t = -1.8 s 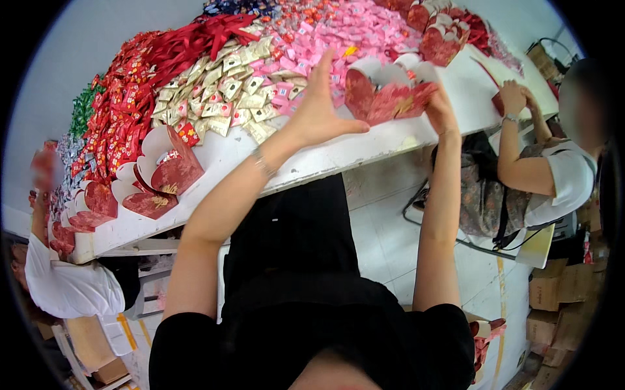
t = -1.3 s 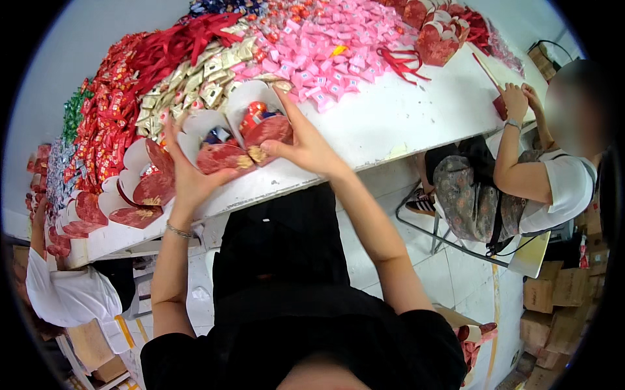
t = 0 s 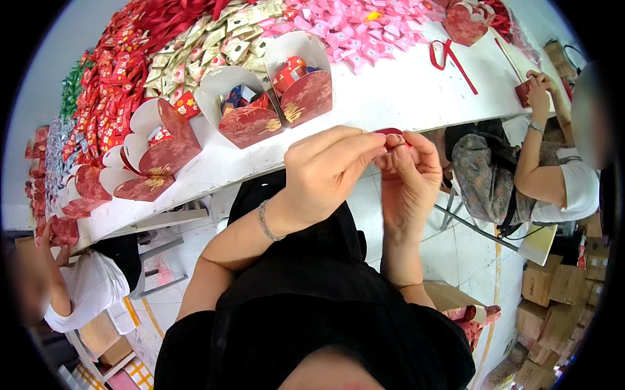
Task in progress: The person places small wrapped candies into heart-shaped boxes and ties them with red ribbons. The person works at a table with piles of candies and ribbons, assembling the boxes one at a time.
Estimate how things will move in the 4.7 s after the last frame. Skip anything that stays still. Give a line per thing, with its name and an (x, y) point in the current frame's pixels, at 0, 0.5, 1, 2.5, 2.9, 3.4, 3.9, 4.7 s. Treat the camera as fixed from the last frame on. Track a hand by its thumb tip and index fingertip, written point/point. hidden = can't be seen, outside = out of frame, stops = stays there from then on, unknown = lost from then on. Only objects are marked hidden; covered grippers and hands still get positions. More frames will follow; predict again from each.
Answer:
red heart-shaped paper box: (299, 80) (331, 83) (363, 88) (349, 90) (344, 72) (338, 84) (343, 85) (346, 89)
red satin ribbon: (390, 136) (403, 149) (402, 129) (386, 110) (384, 71) (375, 97) (381, 96) (381, 97)
left hand: (373, 153)/(378, 130) (360, 71)/(332, 68) (368, 83)/(368, 66) (364, 71)/(362, 80) (380, 10)/(367, 8) (303, 61)/(307, 61) (312, 64)/(321, 63) (316, 63)/(321, 68)
right hand: (408, 145)/(416, 126) (388, 94)/(382, 97) (393, 92)/(385, 103) (383, 79)/(382, 90) (381, 34)/(373, 26) (339, 48)/(341, 54) (338, 51)/(343, 58) (335, 52)/(344, 65)

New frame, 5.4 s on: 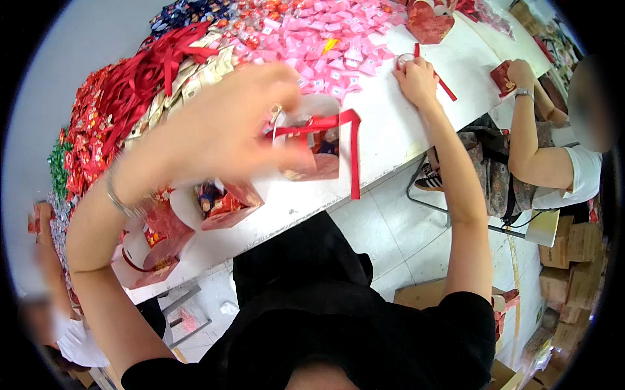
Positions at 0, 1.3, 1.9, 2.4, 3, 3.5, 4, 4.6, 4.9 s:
red heart-shaped paper box: (312, 141) (406, 47) stops
red heart-shaped paper box: (220, 203) (220, 203) (220, 203) (226, 209) (221, 215) (215, 219) (194, 230) (220, 205) (221, 203)
red satin ribbon: (350, 119) (390, 68) stops
red satin ribbon: (430, 72) (310, 193) (277, 237) (241, 252) (247, 238) (247, 234) (213, 233) (237, 252) (240, 248)
left hand: (276, 148)/(276, 108) (391, 134)/(318, 168) (233, 197)/(216, 193) (210, 210)/(218, 200) (218, 196)/(237, 191) (226, 195)/(227, 198) (172, 169)/(163, 166) (183, 189)/(187, 187) (185, 191)/(201, 176)
right hand: (399, 68)/(408, 69) (410, 121)/(391, 114) (280, 190)/(271, 148) (268, 245)/(241, 240) (270, 226)/(242, 221) (275, 225)/(245, 216) (212, 178)/(205, 138) (204, 178)/(193, 178) (211, 179)/(199, 178)

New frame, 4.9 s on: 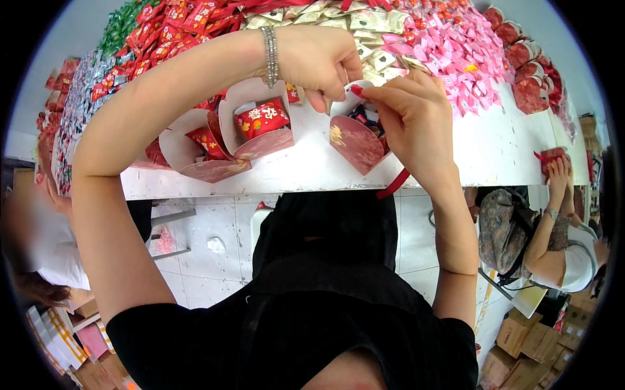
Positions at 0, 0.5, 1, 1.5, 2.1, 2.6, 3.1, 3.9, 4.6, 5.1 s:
red heart-shaped paper box: (358, 132) (360, 133) (372, 139) (408, 155) (535, 136) stops
red satin ribbon: (395, 181) (396, 182) (337, 98) (383, 113) (528, 106) stops
left hand: (334, 97)/(348, 95) (345, 92)/(351, 94) outside (286, 26)/outside (306, 195)/(311, 189) (232, 156)/(234, 144) (103, 83)/(104, 77) (290, 219)/(300, 212) (293, 204)/(303, 196) (301, 165)/(306, 152)
right hand: (379, 104)/(369, 96) (374, 103)/(364, 92) (346, 159)/(393, 68) (399, 171)/(440, 117) (548, 95)/(572, 101) outside outside outside (371, 3)/outside outside

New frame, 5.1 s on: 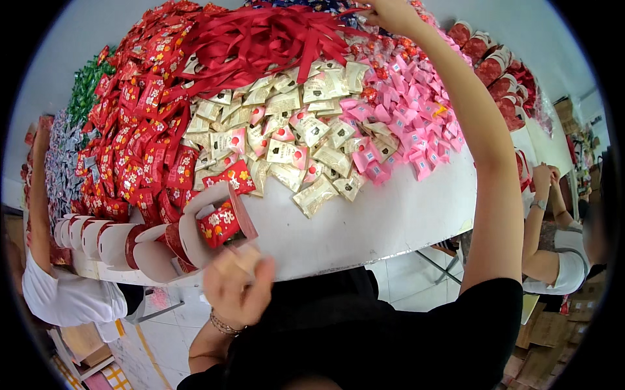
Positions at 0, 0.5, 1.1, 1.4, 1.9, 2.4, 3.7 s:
red heart-shaped paper box: (219, 224) (266, 218) (273, 194) (273, 194) (273, 194) (303, 200) (303, 237)
handful of wrapped candies: hidden (455, 62) (459, 120) (456, 126) (428, 182) (396, 190) (286, 254)
left hand: (268, 266)/(270, 257) (296, 250)/(301, 234) (329, 221)/(332, 191) (368, 59)/(356, 60) (295, 279)/(274, 197) (304, 250)/(270, 195) (308, 273)/(271, 233)
right hand: (366, 18)/outside (444, 40)/(452, 55) (436, 101)/(430, 101) (425, 109)/(419, 103) (415, 168)/(424, 158) (398, 191)/(399, 174) (332, 210)/(316, 211)

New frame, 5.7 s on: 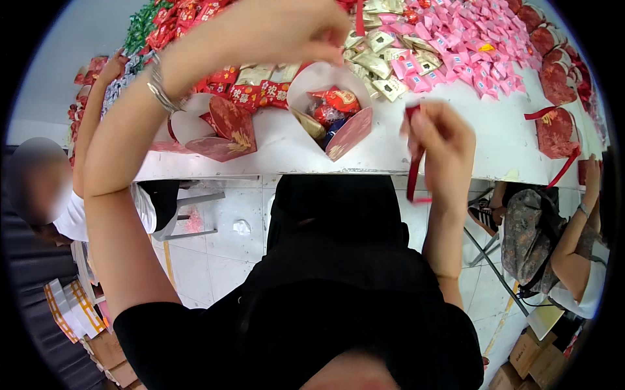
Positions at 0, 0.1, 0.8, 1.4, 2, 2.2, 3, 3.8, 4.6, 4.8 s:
red heart-shaped paper box: (331, 110) (331, 110) (335, 115) (325, 112) (329, 121) (336, 120) (332, 126) (484, 131) (566, 116) (566, 116)
red heart-shaped paper box: (215, 127) (215, 127) (215, 127) (215, 127) (215, 127) (215, 127) (215, 127) (215, 127) (221, 124) (278, 137)
red heart-shaped paper box: hidden hidden hidden hidden hidden hidden hidden hidden (165, 128) (192, 131)
red satin ribbon: (415, 161) (416, 157) (398, 114) (358, 93) (370, 149) (375, 156) (374, 162) (466, 90) (558, 130) (565, 135)
left hand: (331, 33)/(355, 22) (336, 57)/(334, 46) (331, 82)/(331, 73) (311, 33)/(313, 38) (292, 114)/(285, 93) (299, 110)/(295, 90) (289, 116)/(297, 94) (211, 145)/(212, 108) (237, 151)/(221, 143) (286, 167)/(277, 168)
right hand: (413, 118)/(407, 118) (406, 96)/(401, 99) (360, 68)/(359, 78) (350, 43)/(340, 35) (333, 94)/(322, 101) (337, 97)/(326, 102) (329, 124)/(321, 78) (477, 149)/(489, 93) unknown

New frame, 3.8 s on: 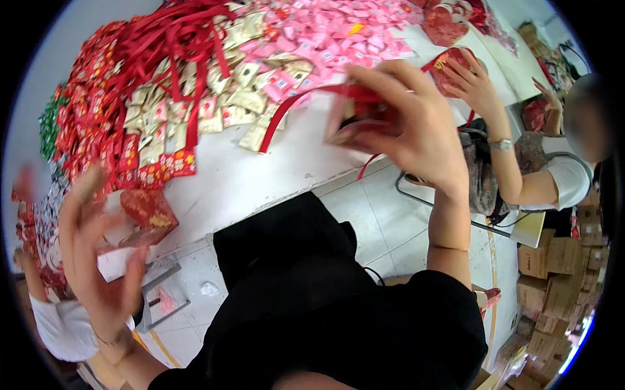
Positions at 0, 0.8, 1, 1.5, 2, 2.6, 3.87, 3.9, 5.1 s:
red heart-shaped paper box: (364, 117) (461, 52) stops
red heart-shaped paper box: (142, 218) (139, 213) (187, 208) (199, 164) stops
red heart-shaped paper box: hidden (98, 234) (118, 230) (135, 227) stops
red satin ribbon: (327, 91) (456, 72) (468, 72) stops
handful of wrapped candies: hidden hidden hidden hidden outside outside (315, 15) (310, 23) (179, 144)
left hand: (134, 244)/(118, 215) (162, 232)/(146, 230) (206, 229)/(198, 234) (219, 237)/(179, 233) (202, 261)/(170, 247) (203, 249)/(174, 251) outside outside (181, 153)/(188, 116)
right hand: (369, 135)/(358, 78) outside outside outside outside outside outside outside (173, 174)/(166, 142)

